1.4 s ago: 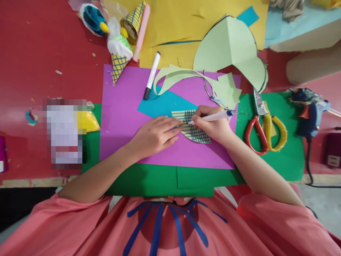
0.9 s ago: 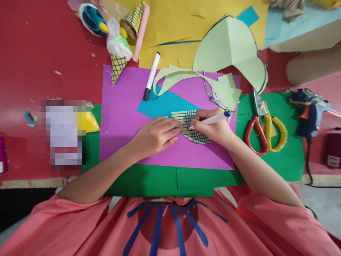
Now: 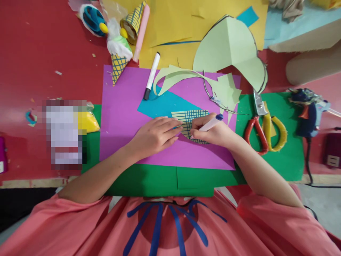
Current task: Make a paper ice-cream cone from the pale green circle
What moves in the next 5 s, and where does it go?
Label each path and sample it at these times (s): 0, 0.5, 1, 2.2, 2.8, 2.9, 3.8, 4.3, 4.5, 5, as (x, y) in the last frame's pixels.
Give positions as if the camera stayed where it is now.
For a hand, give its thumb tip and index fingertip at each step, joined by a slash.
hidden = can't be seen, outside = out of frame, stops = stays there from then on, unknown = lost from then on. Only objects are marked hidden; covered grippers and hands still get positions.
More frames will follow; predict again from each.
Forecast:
white marker with blue end: (209, 124) (222, 115) (211, 116) (211, 117) (211, 120) (210, 120) (208, 125) (209, 117) stops
right hand: (193, 132)/(198, 137) (199, 108)/(202, 116) (191, 110)/(194, 117) (192, 118)/(198, 125) (192, 122)/(200, 128) (193, 123)/(199, 129) (192, 132)/(198, 136) (190, 112)/(192, 117) stops

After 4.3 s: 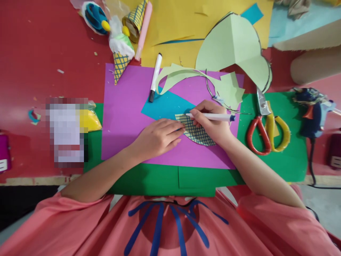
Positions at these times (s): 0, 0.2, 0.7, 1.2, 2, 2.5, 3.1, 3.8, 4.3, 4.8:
pale green paper sector with blue grid: (198, 131) (197, 131) (198, 131) (198, 131) (194, 132) (191, 124) (197, 131) stops
white marker with blue end: (212, 117) (211, 116) (211, 116) (211, 117) (211, 121) (210, 124) (209, 117) (207, 117) stops
right hand: (192, 111)/(194, 117) (191, 111)/(193, 117) (190, 112)/(193, 118) (191, 115)/(196, 123) (192, 124)/(199, 130) (192, 129)/(201, 134) (189, 112)/(189, 115) (187, 114)/(189, 118) (188, 115)/(192, 123) (188, 118)/(194, 125)

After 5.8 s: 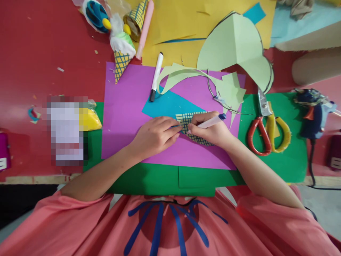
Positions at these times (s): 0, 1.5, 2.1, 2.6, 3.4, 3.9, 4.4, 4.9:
pale green paper sector with blue grid: (192, 124) (196, 133) stops
white marker with blue end: (208, 123) (206, 119) (206, 121) (209, 116) (202, 115) stops
right hand: (190, 126)/(197, 133) (186, 117)/(191, 124) (185, 122)/(192, 130) (188, 112)/(190, 119) (182, 111)/(185, 117) (183, 115)/(188, 123) (183, 117)/(190, 126) (181, 112)/(185, 117)

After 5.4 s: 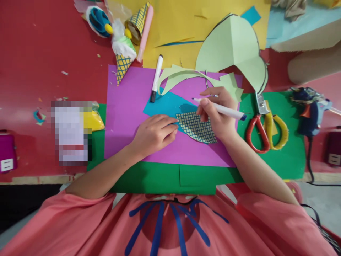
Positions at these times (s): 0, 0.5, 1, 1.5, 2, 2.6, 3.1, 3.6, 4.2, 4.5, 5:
pale green paper sector with blue grid: (198, 127) (199, 127) (187, 120) (175, 115) (172, 110) (175, 112) (171, 134) stops
white marker with blue end: (221, 109) (218, 115) (225, 114) (208, 104) (183, 94) (183, 94) (182, 106) (181, 110) (179, 111) (178, 103) (179, 107)
clear marker cap: hidden hidden hidden hidden hidden hidden (215, 101) (210, 106) (219, 97) (214, 98) (205, 106)
left hand: (175, 130)/(179, 129) (178, 137)/(182, 133) (175, 126)/(175, 107) (159, 115)/(170, 102) (157, 109)/(160, 96) (160, 113)/(161, 97) (164, 114)/(175, 102) (164, 114)/(176, 109) (166, 116)/(171, 105) (164, 109)/(165, 106) (165, 111)/(166, 107)
right hand: (203, 98)/(202, 97) (203, 112)/(200, 106) (203, 111)/(205, 101) (214, 104)/(200, 93) (194, 125)/(189, 125) (197, 115)/(201, 102) (213, 105)/(215, 104) (210, 108)/(203, 103) (221, 97)/(224, 93) (214, 102)/(218, 97) (207, 109)/(209, 103)

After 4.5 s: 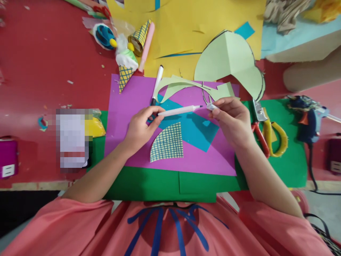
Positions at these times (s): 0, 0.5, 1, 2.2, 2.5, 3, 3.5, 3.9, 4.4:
pale green paper sector with blue grid: (168, 144) (168, 144) (168, 144) (167, 145) (169, 146) (190, 123) (171, 129) (169, 134) (170, 131)
white marker with blue end: (177, 111) (177, 115) (180, 121) (132, 77) (135, 82) stops
clear marker cap: (212, 107) (203, 115) (203, 121) (143, 57) (145, 67) stops
left hand: (163, 116)/(165, 113) (164, 118)/(166, 114) (165, 125)/(167, 119) (156, 105)/(154, 93) (154, 112)/(154, 96) (165, 127)/(168, 102) (169, 125)/(170, 110) (165, 127)/(174, 111) (167, 126)/(171, 110)
right hand: (212, 111)/(216, 106) (205, 117)/(207, 111) (205, 123)/(206, 118) (177, 145)/(176, 125) (180, 141)/(171, 128) (204, 129)/(199, 129) (186, 137)/(183, 130) (185, 139)/(182, 132) (186, 136)/(186, 133)

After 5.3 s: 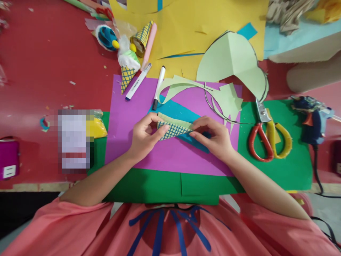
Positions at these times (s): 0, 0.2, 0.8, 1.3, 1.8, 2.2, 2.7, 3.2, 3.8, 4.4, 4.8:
pale green paper sector with blue grid: (173, 128) (173, 128) (176, 132) (177, 132) (176, 134) (176, 132) (176, 131) (176, 130) (177, 130) (177, 122) (178, 119)
left hand: (169, 126)/(162, 128) (169, 124)/(160, 127) (171, 129)/(169, 121) (171, 128)/(169, 123) (173, 131)/(175, 125) (171, 128)/(172, 123) (169, 127)/(171, 123) (168, 127)/(170, 123) (169, 129)/(171, 123) (174, 135)/(165, 120) (172, 132)/(174, 130)
right hand: (190, 134)/(192, 130) (192, 131)/(193, 131) (188, 133)/(188, 128) (189, 132)/(191, 128) (188, 133)/(191, 131) (190, 133)/(189, 128) (194, 127)/(194, 124) (195, 127)/(193, 124) (195, 128)/(193, 121) (196, 126)/(195, 123) (196, 129)/(195, 123)

